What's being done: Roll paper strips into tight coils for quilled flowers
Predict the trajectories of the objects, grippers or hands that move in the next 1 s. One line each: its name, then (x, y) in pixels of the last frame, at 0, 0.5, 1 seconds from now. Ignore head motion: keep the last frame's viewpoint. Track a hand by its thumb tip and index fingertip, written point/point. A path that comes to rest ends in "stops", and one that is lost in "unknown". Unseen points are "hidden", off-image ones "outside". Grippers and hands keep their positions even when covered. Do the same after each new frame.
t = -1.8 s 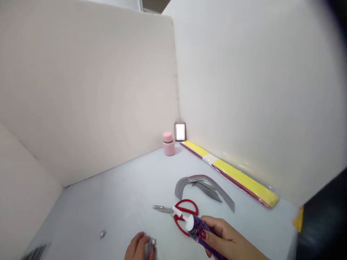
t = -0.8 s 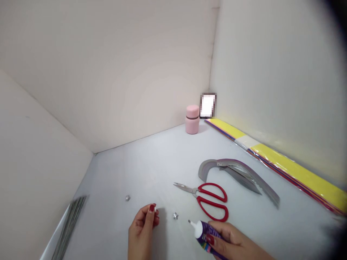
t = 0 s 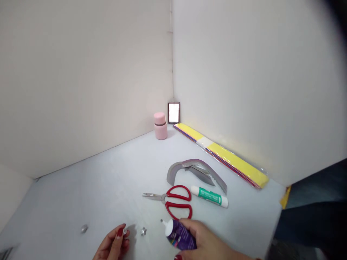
purple glue tube: (180, 235) (219, 202) (200, 212)
green and white glue bottle: (209, 196) (202, 202) (182, 216)
right hand: (174, 259)/(176, 246) (207, 208)/(205, 203) (185, 231)/(186, 219)

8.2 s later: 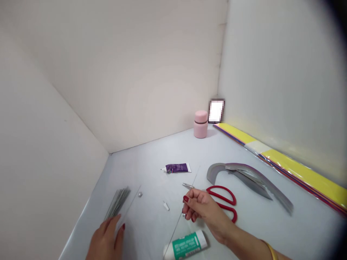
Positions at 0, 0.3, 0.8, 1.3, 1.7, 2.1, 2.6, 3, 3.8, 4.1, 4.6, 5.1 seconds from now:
green and white glue bottle: (186, 246) (186, 246) (186, 246) (180, 244) (210, 225) (219, 221) (203, 224) (199, 228) (199, 227) (198, 227) (197, 225) (197, 224)
small silver paper star: (184, 214) (184, 214) (184, 214) (184, 214) (184, 214) (183, 211) (162, 213) (168, 218) (172, 225) stops
thin floral wire: (183, 210) (179, 206) (147, 212) (132, 218) (168, 205) (181, 205) (150, 204) (154, 200) (152, 196) (152, 195) (153, 196) (157, 200)
bundle of floral wires: (112, 212) (108, 222) stops
left hand: (123, 225)/(123, 217) (158, 223)/(159, 212) (143, 210)/(149, 211) (125, 211)/(131, 213) (172, 210)/(176, 214) (180, 212)/(182, 212) (162, 211)/(163, 213) (168, 219)/(169, 217) (174, 230)/(170, 228) (174, 229)/(170, 228) (171, 225)/(170, 229) (167, 220)/(171, 229)
right hand: (183, 195)/(187, 204) (185, 192)/(188, 198) (189, 190)/(188, 193) (180, 243)/(178, 224) (207, 234)/(200, 226) (216, 228)/(207, 215) (201, 232)/(194, 222) (202, 236)/(191, 221) (206, 233)/(195, 224) (205, 232)/(195, 223) (206, 230)/(194, 222) (204, 228)/(193, 220)

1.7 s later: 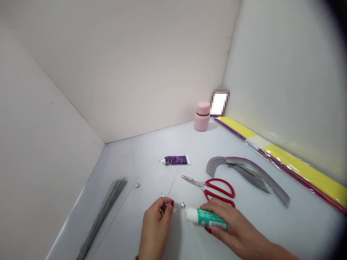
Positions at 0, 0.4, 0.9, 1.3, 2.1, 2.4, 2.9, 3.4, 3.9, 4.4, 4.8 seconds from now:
green and white glue bottle: (210, 219) (220, 215) (204, 217) (201, 222) (201, 222) (201, 222) (199, 220) stops
small silver paper star: (183, 205) (182, 203) (161, 206) (168, 211) (173, 219) (173, 219) (172, 217) stops
thin floral wire: (167, 198) (180, 198) (148, 196) (152, 193) (151, 188) (151, 188) (152, 189) (156, 193) (150, 189) stops
left hand: (171, 203)/(175, 206) (179, 204)/(181, 204) (161, 204)/(162, 205) (168, 213)/(168, 210) (174, 224)/(169, 221) (175, 223)/(169, 222) (171, 219)/(169, 222) (167, 213)/(170, 221) (172, 217)/(169, 219) stops
right hand: (207, 227)/(200, 219) (216, 221)/(207, 208) (200, 224)/(193, 215) (202, 229)/(192, 214) (207, 227)/(196, 218) (207, 226)/(196, 218) (207, 224)/(195, 216) stops

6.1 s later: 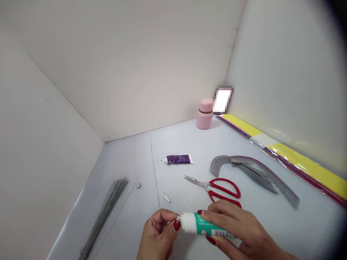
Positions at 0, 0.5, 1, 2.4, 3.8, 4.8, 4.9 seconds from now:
green and white glue bottle: (208, 225) (209, 223) (206, 226) (207, 225) (195, 215) stops
small silver paper star: (178, 219) (174, 219) (178, 217) (178, 220) (189, 240) (186, 220) (188, 222)
thin floral wire: (157, 188) (159, 194) (157, 192) (158, 190) (323, 128) (276, 211) (278, 216)
left hand: (179, 221)/(176, 223) (171, 217)/(173, 226) (177, 219)/(174, 222) (179, 223)/(176, 224) (188, 235)/(189, 247) (182, 219)/(185, 226) (183, 219)/(186, 229)
right hand: (215, 228)/(202, 219) (217, 224)/(203, 215) (214, 231)/(200, 219) (213, 230)/(201, 219) (247, 152)/(233, 159) (206, 219)/(202, 229) (206, 220)/(203, 230)

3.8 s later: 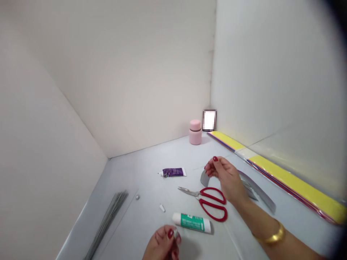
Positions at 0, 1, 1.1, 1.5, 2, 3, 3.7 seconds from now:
small silver paper star: (176, 233) (176, 220) stops
thin floral wire: (252, 143) (230, 199) (231, 203) (230, 205) (232, 207) (232, 211) (232, 207)
left hand: (175, 227)/(177, 241) (172, 218)/(175, 226) (173, 218)/(176, 229) (172, 217)/(176, 228) (173, 218)/(177, 229) (174, 219)/(178, 231) (173, 216)/(178, 226)
right hand: (215, 161)/(208, 167) (188, 213)/(185, 221) stops

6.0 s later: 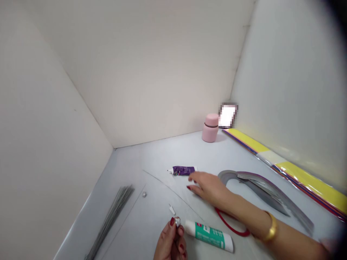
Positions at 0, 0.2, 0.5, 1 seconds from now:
purple glue tube: (183, 170) (178, 171) (193, 183) (211, 245)
small silver paper star: (177, 221) (177, 221) (176, 220) (184, 226)
left hand: (174, 219)/(180, 231) (174, 217)/(180, 233) (172, 217)/(179, 231) (184, 225)/(185, 225)
right hand: (191, 186)/(189, 183) (181, 173)/(178, 167) (189, 185)/(188, 187) (205, 253)/(199, 254)

